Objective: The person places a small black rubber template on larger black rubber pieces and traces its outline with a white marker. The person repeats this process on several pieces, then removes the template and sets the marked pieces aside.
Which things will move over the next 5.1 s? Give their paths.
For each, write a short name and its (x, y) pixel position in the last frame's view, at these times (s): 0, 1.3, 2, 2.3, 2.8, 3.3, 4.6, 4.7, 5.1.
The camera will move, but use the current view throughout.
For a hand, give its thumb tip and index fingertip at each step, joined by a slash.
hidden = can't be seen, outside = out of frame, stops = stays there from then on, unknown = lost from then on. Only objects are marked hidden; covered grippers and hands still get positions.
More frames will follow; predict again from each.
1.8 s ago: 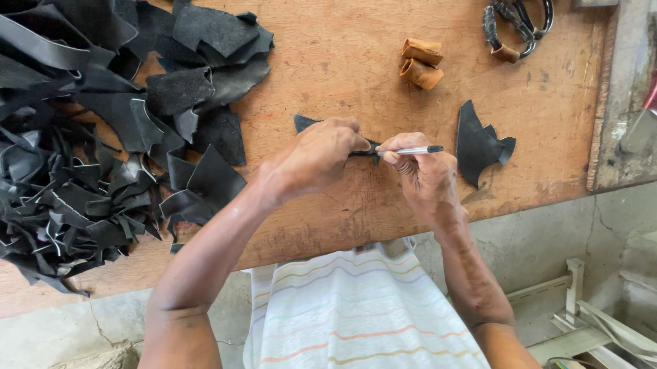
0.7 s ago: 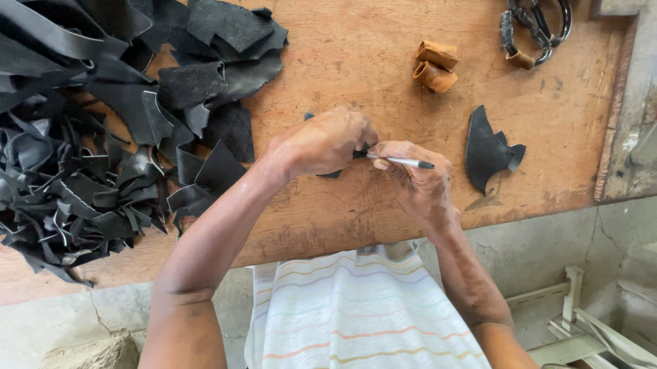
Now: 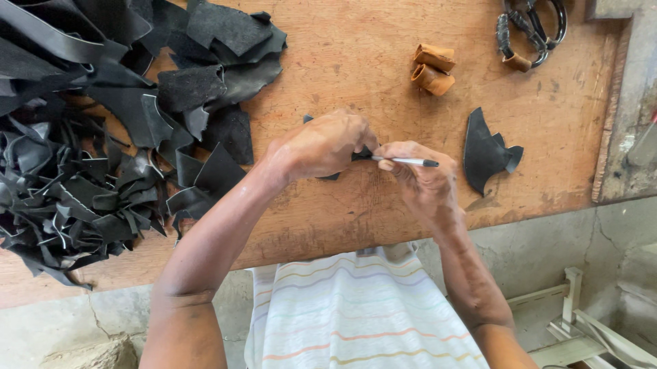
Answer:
white marker with black ends: (406, 161) (392, 161) (416, 135) (406, 132) (412, 101) stops
small black rubber template: (360, 154) (357, 155) (364, 150) (357, 147) (357, 145) (399, 123) (325, 157) stops
pointed black rubber piece: (334, 150) (333, 149) (339, 148) (335, 149) (334, 146) (323, 139) stops
left hand: (341, 151)/(370, 150) (345, 153)/(361, 152) (342, 150)/(370, 145) (292, 139)/(315, 123) (308, 142)/(312, 108) (301, 159)/(288, 162) (306, 168)/(289, 179) (305, 170)/(290, 177) (308, 173)/(291, 180)
right hand: (380, 162)/(384, 152) (377, 161)/(371, 154) (412, 138)/(414, 123) (410, 138)/(416, 119) (373, 143)/(384, 136) (411, 134)/(416, 127) (340, 155)/(347, 153) stops

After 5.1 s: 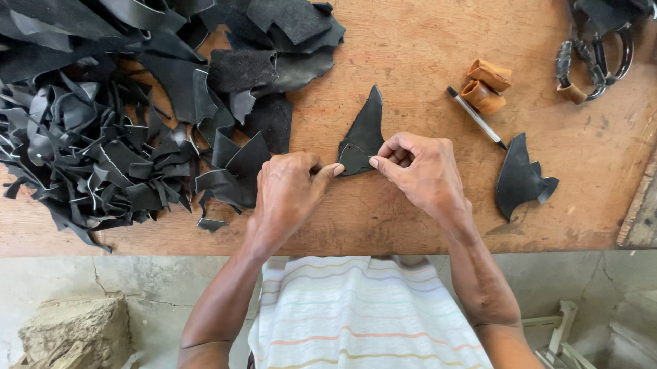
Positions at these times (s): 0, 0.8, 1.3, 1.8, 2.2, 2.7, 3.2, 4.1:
white marker with black ends: (476, 118) (476, 118) (476, 118) (476, 118) (476, 118) (476, 118) (476, 118) (464, 155)
left hand: (340, 172)/(320, 175) (341, 171)/(320, 175) (341, 171)/(320, 175) (341, 171)/(320, 175) (341, 171)/(320, 175) (342, 169)/(319, 175) (346, 188)/(365, 160) (370, 204)/(372, 162)
right hand: (374, 160)/(380, 158) (374, 161)/(380, 160) (374, 161)/(380, 160) (373, 160)/(380, 160) (374, 159)/(381, 160) (374, 159)/(381, 160) (382, 158)/(392, 153) (430, 145)/(437, 140)

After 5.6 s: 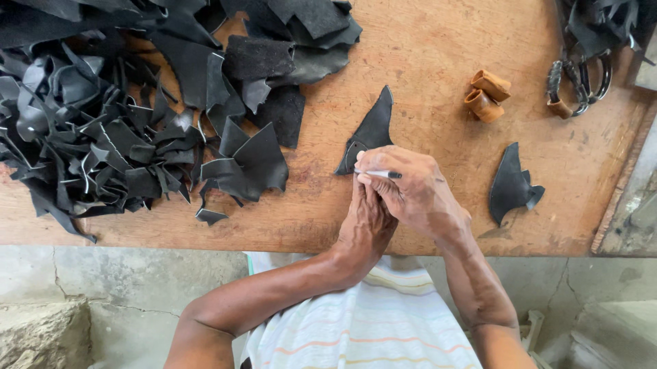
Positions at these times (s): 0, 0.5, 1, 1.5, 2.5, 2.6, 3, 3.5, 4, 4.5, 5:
white marker with black ends: (379, 173) (378, 169) (395, 147) (390, 153) (399, 147) (402, 149) (410, 163) (430, 168) (426, 163) (396, 147) (441, 163)
left hand: (383, 217)/(393, 179) (383, 222)/(393, 187) (381, 216)/(389, 176) (383, 219)/(391, 182) (372, 211)/(378, 175) (373, 210)/(379, 174) (368, 208)/(375, 172) (364, 208)/(376, 164) (366, 210)/(377, 167) (370, 209)/(375, 174) (361, 196)/(380, 160)
right hand: (365, 180)/(365, 167) (364, 175)/(365, 162) (373, 148)/(376, 141) (368, 156)/(370, 147) (376, 149)/(379, 141) (381, 150)/(383, 143) (390, 162)/(390, 154) (409, 166)/(411, 160) (407, 163)/(409, 155) (377, 149)/(379, 140) (415, 161)/(421, 157)

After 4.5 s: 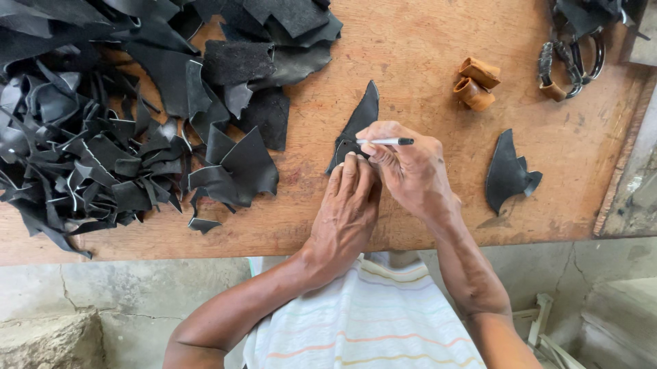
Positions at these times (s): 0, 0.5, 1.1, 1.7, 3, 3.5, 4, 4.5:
white marker with black ends: (385, 141) (430, 155) (422, 157) (417, 166) (381, 175) (381, 171) (383, 172) (400, 167)
small black rubber template: (350, 151) (357, 151) (376, 158) (368, 160) hidden hidden hidden (358, 162)
left hand: (365, 205)/(368, 170) (355, 193)/(371, 155) (345, 171)/(374, 158) (337, 165)/(369, 154) (353, 169)/(371, 158) (354, 166)/(369, 161) (350, 167)/(368, 163) (341, 163)/(372, 157)
right hand: (366, 145)/(367, 136) (406, 155)/(412, 150) (400, 160)/(407, 153) (398, 166)/(402, 158) (363, 176)/(360, 168) (359, 177)/(361, 167) (363, 177)/(364, 168) (382, 167)/(383, 160)

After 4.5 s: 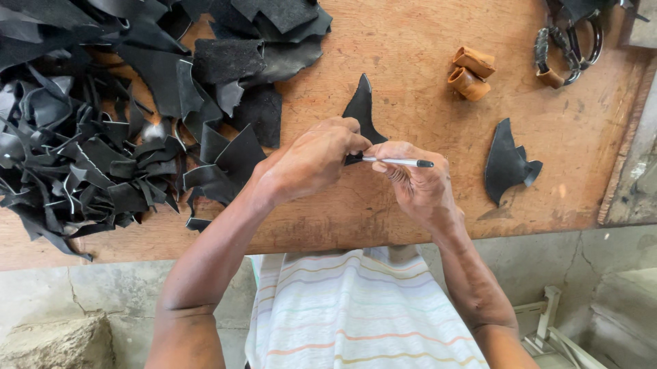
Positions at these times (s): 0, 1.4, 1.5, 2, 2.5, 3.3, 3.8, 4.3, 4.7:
white marker with black ends: (397, 161) (444, 93) stops
small black rubber template: (355, 157) (377, 185) (377, 185) (377, 185) (377, 185) (378, 180) (398, 157) (423, 128) (371, 127)
pointed black rubber piece: (360, 122) (383, 140) (402, 138) (488, 152) (501, 150) (523, 145) stops
curved black rubber piece: (277, 9) (277, 9) (277, 9) (277, 9) (277, 9) (307, 40) (324, 58) (366, 133) (366, 132)
left hand: (338, 159)/(369, 151) (361, 151)/(353, 136) (379, 154)/(368, 138) (409, 94)/(401, 89) (397, 106)/(387, 104) (304, 39)/outside (308, 62)/(300, 22) (348, 130)/(336, 125) (324, 126)/(319, 108)
right hand: (378, 162)/(379, 154) (391, 160)/(412, 132) (395, 153)/(412, 127) (459, 156)/(510, 118) (463, 132)/(493, 105) (380, 188)/(383, 166) (393, 169)/(399, 155) (425, 140)/(427, 129) (376, 135)/(382, 133)

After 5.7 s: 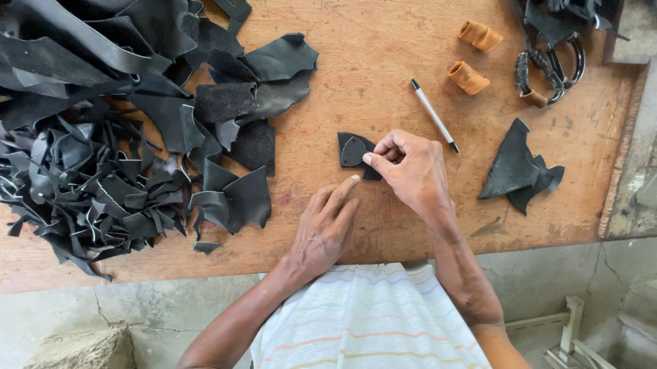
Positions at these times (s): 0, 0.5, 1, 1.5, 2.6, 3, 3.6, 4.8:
white marker with black ends: (434, 116) (434, 116) (436, 113) (417, 142) (382, 158) (381, 160) (386, 147) (405, 134)
left hand: (351, 218)/(357, 200) (344, 205)/(358, 170) (351, 205)/(370, 161) (371, 197)/(373, 158) (384, 208)/(384, 167) (384, 211)/(386, 170) (386, 209)/(387, 169) (378, 201)/(381, 163)
right hand: (368, 156)/(377, 156) (395, 146)/(404, 137) (441, 141)/(445, 127) (390, 141)/(390, 132) (368, 160)/(363, 154) (368, 158)/(364, 154) (365, 148)/(363, 141) (381, 133)/(380, 127)

